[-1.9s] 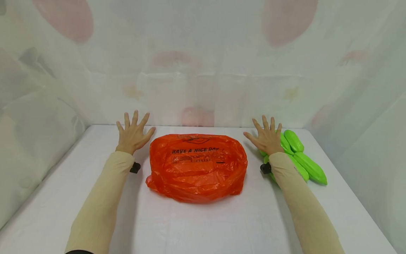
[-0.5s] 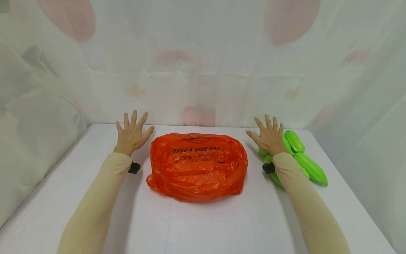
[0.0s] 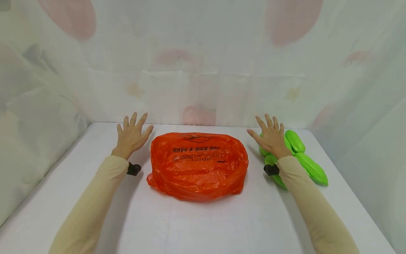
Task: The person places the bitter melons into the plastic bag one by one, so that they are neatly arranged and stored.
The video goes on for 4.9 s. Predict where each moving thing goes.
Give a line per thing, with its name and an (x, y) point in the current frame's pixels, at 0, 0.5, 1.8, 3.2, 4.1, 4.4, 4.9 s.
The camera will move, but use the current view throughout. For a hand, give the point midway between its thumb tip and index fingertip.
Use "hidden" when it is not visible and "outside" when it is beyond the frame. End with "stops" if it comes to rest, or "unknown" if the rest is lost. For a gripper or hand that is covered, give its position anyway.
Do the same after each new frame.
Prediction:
left hand: (144, 120) (141, 123) (145, 136) (152, 149) stops
right hand: (249, 123) (248, 127) (247, 138) (232, 154) (237, 150) (243, 149) (254, 147)

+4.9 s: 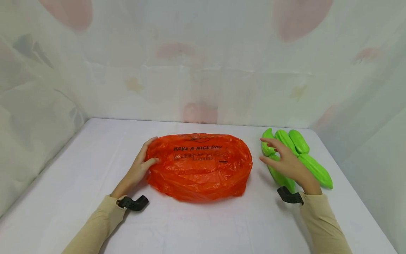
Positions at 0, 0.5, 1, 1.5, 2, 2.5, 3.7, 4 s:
green bitter melon with blunt end: (281, 172) (281, 172) (281, 172) (278, 171) (277, 172) (276, 172) (269, 161) (268, 158)
right hand: (257, 149) (265, 153) (267, 159) (266, 164) (266, 166) (266, 168) (262, 152) (262, 149)

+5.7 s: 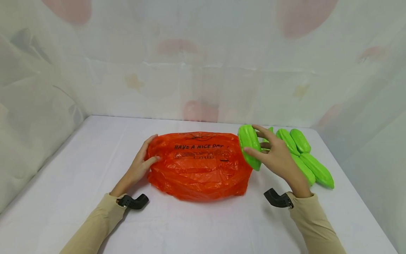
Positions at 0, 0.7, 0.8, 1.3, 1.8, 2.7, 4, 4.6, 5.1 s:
green bitter melon with blunt end: (250, 147) (227, 147) (224, 148) (213, 148) (201, 153) (185, 157) (176, 163) (170, 161) (172, 161)
right hand: (244, 137) (219, 139) (216, 139) (205, 140) (192, 145) (177, 149) (172, 163) (169, 165) (172, 162)

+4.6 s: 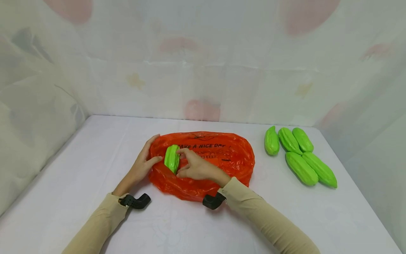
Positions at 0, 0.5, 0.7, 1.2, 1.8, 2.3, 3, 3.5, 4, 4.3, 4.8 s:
right hand: (171, 164) (174, 161) (177, 159) (188, 151) (204, 144) (224, 133) (240, 128) (249, 128) (257, 129) (261, 131) (263, 135)

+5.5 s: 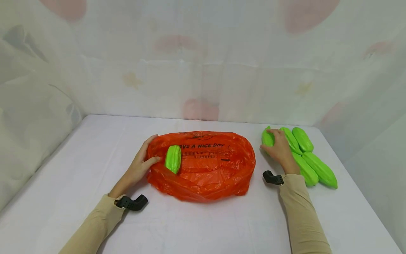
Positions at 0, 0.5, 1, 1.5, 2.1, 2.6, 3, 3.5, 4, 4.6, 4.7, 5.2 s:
green bitter melon with pointed tip: (268, 140) (268, 141) (268, 141) (267, 137) (265, 134) (260, 132) (255, 132) (246, 133) (233, 137) (218, 143) (216, 146) (206, 151)
right hand: (262, 138) (262, 139) (263, 138) (261, 133) (258, 129) (253, 127) (248, 127) (238, 128) (224, 133) (208, 141) (206, 142) (197, 148)

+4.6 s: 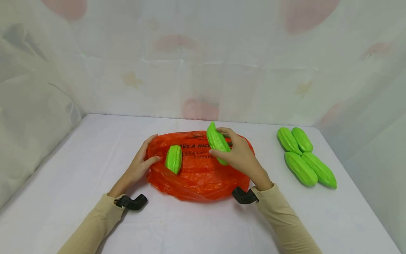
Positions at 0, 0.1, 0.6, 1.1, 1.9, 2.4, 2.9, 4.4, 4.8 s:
green bitter melon with pointed tip: (218, 143) (216, 145) (207, 151) (201, 158) (192, 164) (191, 165) (187, 161) stops
right hand: (209, 141) (206, 142) (197, 148) (191, 155) (185, 164) (188, 169) (186, 168) (196, 157) (215, 154)

